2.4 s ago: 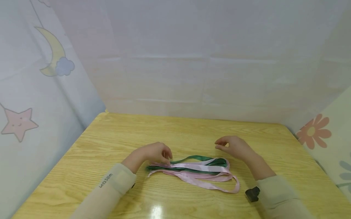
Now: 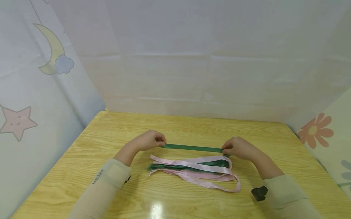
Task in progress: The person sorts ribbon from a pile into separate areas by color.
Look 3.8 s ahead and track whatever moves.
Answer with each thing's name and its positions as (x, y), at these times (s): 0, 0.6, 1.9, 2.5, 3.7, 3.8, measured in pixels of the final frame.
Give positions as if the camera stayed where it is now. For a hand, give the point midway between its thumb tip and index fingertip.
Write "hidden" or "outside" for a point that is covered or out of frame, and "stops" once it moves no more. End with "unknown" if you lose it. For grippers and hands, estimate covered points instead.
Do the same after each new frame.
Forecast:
left hand: (169, 146) (159, 144) (145, 141) (141, 140) (137, 138) (137, 136)
right hand: (226, 153) (236, 157) (256, 155) (262, 155) (274, 153) (274, 152)

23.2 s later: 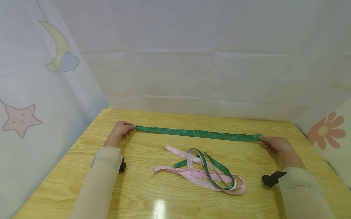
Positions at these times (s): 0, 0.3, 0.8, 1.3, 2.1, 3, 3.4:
left hand: (137, 126) (137, 127) (137, 126) (137, 127) (138, 128) (131, 124) (151, 120)
right hand: (264, 139) (264, 140) (262, 141) (262, 141) (262, 141) (276, 137) (258, 132)

